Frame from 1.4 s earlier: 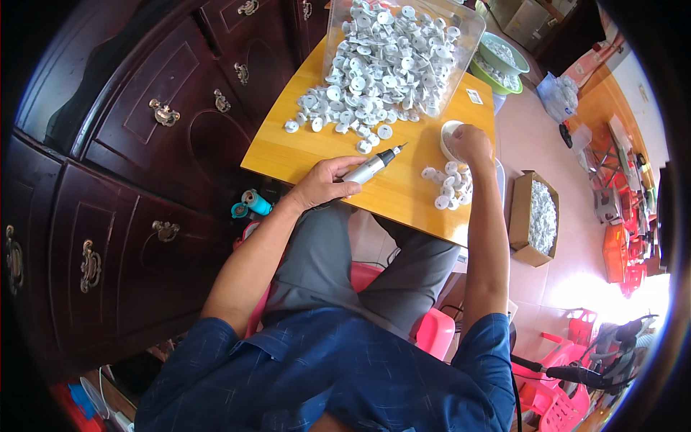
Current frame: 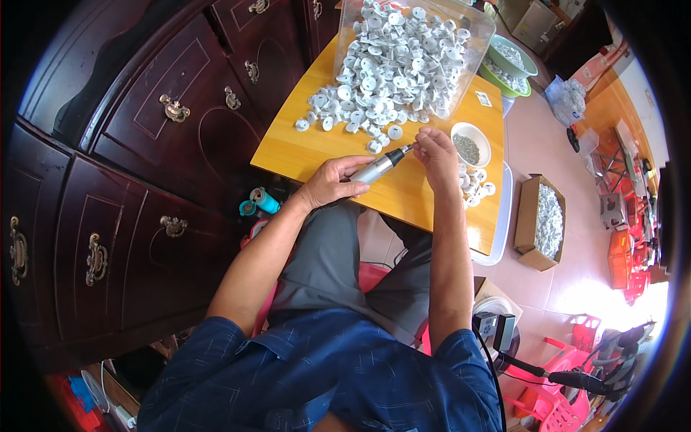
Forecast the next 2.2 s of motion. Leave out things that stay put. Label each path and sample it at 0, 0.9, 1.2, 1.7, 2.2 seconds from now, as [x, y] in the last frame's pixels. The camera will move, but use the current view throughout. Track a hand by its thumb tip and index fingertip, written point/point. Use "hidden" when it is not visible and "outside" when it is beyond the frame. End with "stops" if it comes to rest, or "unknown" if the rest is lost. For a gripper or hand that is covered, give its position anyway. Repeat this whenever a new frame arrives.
silver electric screwdriver: [379, 167] [368, 153] [366, 150] [375, 162] [376, 163]
round white plastic part: [395, 132] [395, 132] [395, 132] [412, 141] [414, 141]
left hand: [368, 188]/[377, 161] [362, 172]/[365, 147] [357, 168]/[360, 145] [367, 180]/[374, 155] [370, 181]/[376, 158]
right hand: [421, 134]/[420, 131] [407, 135]/[415, 128] [393, 133]/[402, 128] [408, 140]/[413, 134] [411, 143]/[415, 132]

